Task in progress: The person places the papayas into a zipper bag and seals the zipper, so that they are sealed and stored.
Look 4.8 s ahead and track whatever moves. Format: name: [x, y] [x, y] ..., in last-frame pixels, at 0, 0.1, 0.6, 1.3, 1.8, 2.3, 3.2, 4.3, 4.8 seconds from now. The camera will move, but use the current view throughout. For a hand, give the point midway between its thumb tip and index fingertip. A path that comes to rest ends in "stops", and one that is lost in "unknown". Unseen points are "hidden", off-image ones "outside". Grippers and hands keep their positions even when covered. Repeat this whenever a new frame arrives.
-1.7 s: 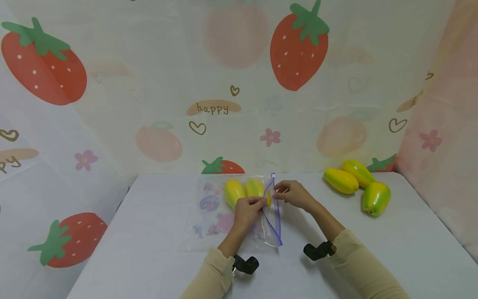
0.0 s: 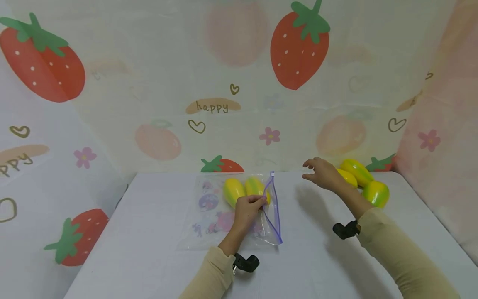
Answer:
yellow-green papaya: [345, 179] [345, 179] [345, 179] [345, 179] [338, 180] [339, 180] [323, 182] [293, 193] [283, 196]
right hand: [296, 171] [297, 169] [309, 162] [324, 169] [327, 174] [327, 175] [313, 177] [288, 186] [278, 189]

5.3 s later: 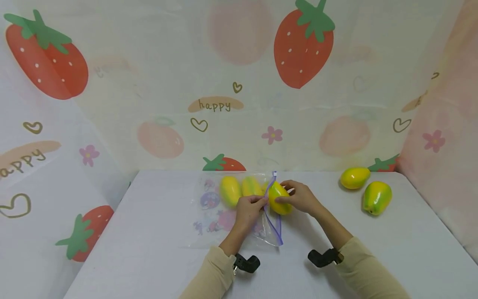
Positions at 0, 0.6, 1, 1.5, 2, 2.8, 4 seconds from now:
yellow-green papaya: [230, 191] [226, 191] [224, 191] [217, 189] [213, 190] [209, 190] [210, 191]
yellow-green papaya: [252, 189] [248, 190] [245, 190] [238, 190] [235, 190] [231, 190] [231, 191]
yellow-green papaya: [279, 198] [272, 195] [269, 193] [261, 189] [256, 188] [252, 187] [252, 188]
right hand: [272, 190] [270, 188] [267, 187] [265, 186] [263, 188] [263, 188] [287, 179]

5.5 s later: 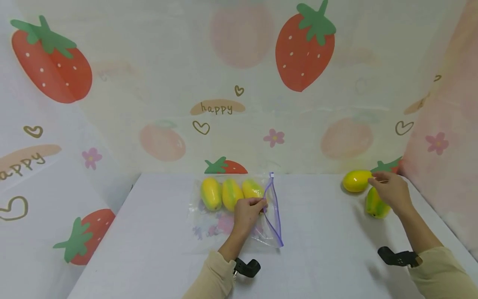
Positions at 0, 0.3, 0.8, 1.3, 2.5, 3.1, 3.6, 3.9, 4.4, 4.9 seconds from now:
green-streaked yellow papaya: [378, 203] [378, 203] [378, 203] [379, 201] [376, 203] [360, 199] [344, 196] [335, 196] [318, 198] [304, 202]
right hand: [358, 174] [369, 179] [373, 188] [374, 192] [371, 193] [353, 189] [338, 188] [327, 188] [311, 190] [298, 195]

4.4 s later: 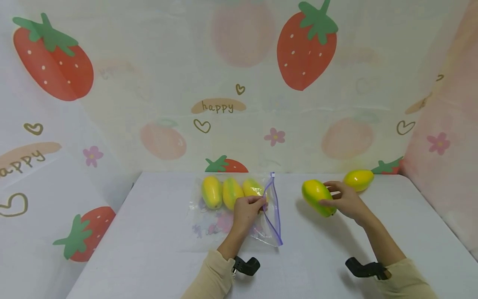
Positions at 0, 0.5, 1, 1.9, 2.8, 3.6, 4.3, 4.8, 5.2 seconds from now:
green-streaked yellow papaya: [319, 198] [305, 202] [290, 211] [279, 217] [271, 218] [260, 221] stops
right hand: [312, 189] [299, 194] [284, 204] [274, 209] [277, 209] [268, 211] [270, 210] [277, 203] [292, 194]

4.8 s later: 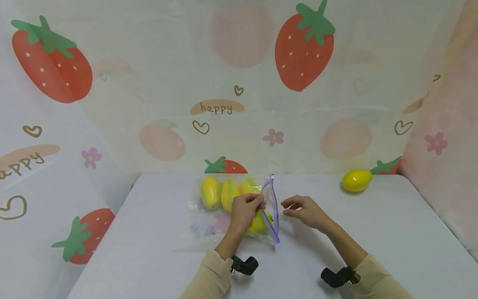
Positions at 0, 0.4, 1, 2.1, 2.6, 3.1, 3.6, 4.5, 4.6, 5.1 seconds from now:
right hand: [277, 204] [291, 194] [315, 182] [343, 175] [349, 175] [349, 176] [341, 179] stops

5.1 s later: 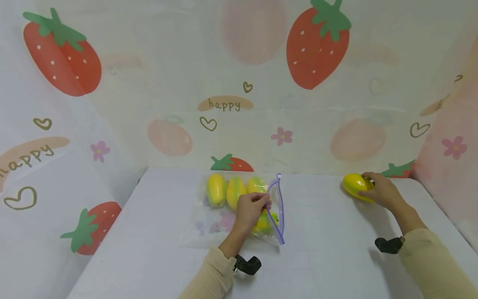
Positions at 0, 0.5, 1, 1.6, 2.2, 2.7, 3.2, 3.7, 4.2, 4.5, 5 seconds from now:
green-streaked yellow papaya: [262, 223] [262, 223] [262, 223] [262, 223] [262, 223] [262, 223] [262, 223] [262, 223] [260, 222] [248, 222] [235, 222]
yellow papaya: [359, 187] [360, 190] [359, 194] [350, 197] [334, 200] [323, 205] [314, 209] [302, 216] [291, 218] [285, 219] [274, 221]
right hand: [349, 182] [350, 185] [348, 188] [340, 191] [326, 194] [317, 199] [307, 204] [295, 210] [286, 212] [279, 212] [272, 214]

